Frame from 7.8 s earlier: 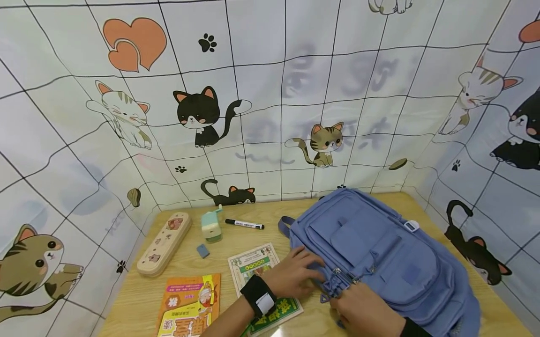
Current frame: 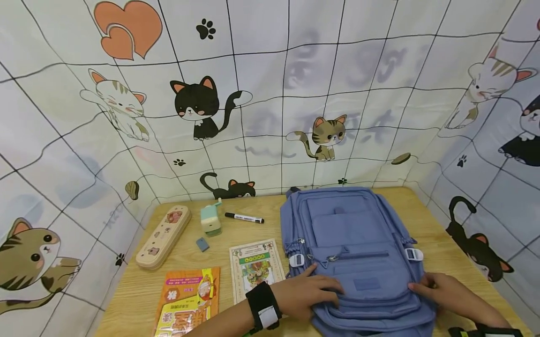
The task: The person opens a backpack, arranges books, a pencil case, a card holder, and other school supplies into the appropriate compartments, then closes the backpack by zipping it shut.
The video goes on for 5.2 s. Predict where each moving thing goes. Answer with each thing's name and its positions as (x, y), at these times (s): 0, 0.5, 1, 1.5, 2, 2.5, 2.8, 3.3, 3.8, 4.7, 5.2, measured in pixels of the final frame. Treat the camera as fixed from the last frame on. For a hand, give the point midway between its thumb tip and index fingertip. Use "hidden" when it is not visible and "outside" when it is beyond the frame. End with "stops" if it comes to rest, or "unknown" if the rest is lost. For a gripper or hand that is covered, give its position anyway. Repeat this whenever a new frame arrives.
blue backpack: (354, 260) (353, 263) (345, 262) (345, 260) (345, 261) (345, 261) (347, 257) (341, 252) (341, 259) stops
green and cream book: (257, 270) (257, 270) (257, 270) (257, 270) (264, 283) (252, 273) (313, 300) (364, 316) (349, 266) (358, 258) (363, 253)
left hand: (327, 305) (321, 237) (310, 221) (262, 251) (254, 258) (238, 235) (261, 236) (338, 271) (316, 250) unknown
right hand: (417, 290) (427, 260) (376, 230) (378, 221) (377, 224) (376, 225) (376, 225) (374, 223) (372, 226) (368, 227) (369, 231)

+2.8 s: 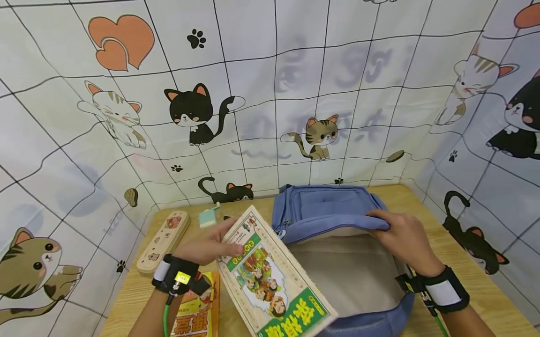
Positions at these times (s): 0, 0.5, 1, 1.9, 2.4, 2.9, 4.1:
green and cream book: hidden (347, 307) (337, 262) (347, 253) (352, 249) hidden hidden
left hand: (257, 236) (334, 269) (313, 249) unknown

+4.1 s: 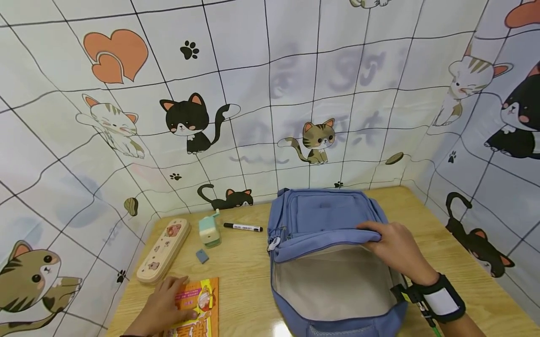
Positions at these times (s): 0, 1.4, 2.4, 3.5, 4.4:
orange booklet: (192, 311) (342, 306) (334, 267) hidden hidden
left hand: (197, 297) (322, 280) (307, 272) unknown

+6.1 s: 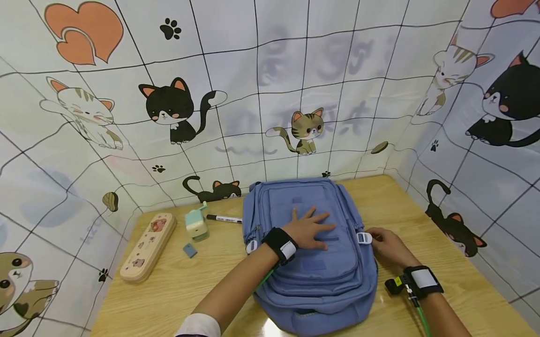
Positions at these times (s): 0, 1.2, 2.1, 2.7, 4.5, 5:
blue backpack: (310, 253) (310, 252) (310, 251) (308, 252) (310, 253) (325, 253)
right hand: (366, 237) (385, 277) (385, 296) (387, 281) (369, 245) (377, 233)

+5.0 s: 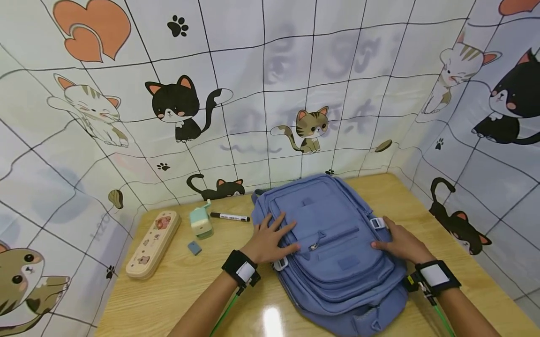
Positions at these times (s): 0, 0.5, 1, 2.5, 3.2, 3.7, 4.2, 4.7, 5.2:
blue backpack: (329, 251) (320, 250) (307, 248) (301, 252) stops
left hand: (299, 234) (291, 262) (294, 280) (325, 235) (325, 234) (378, 295) (371, 307) (343, 312) (315, 314)
right hand: (381, 231) (359, 213) (330, 202) (382, 246) (385, 297) (382, 263) (377, 267) stops

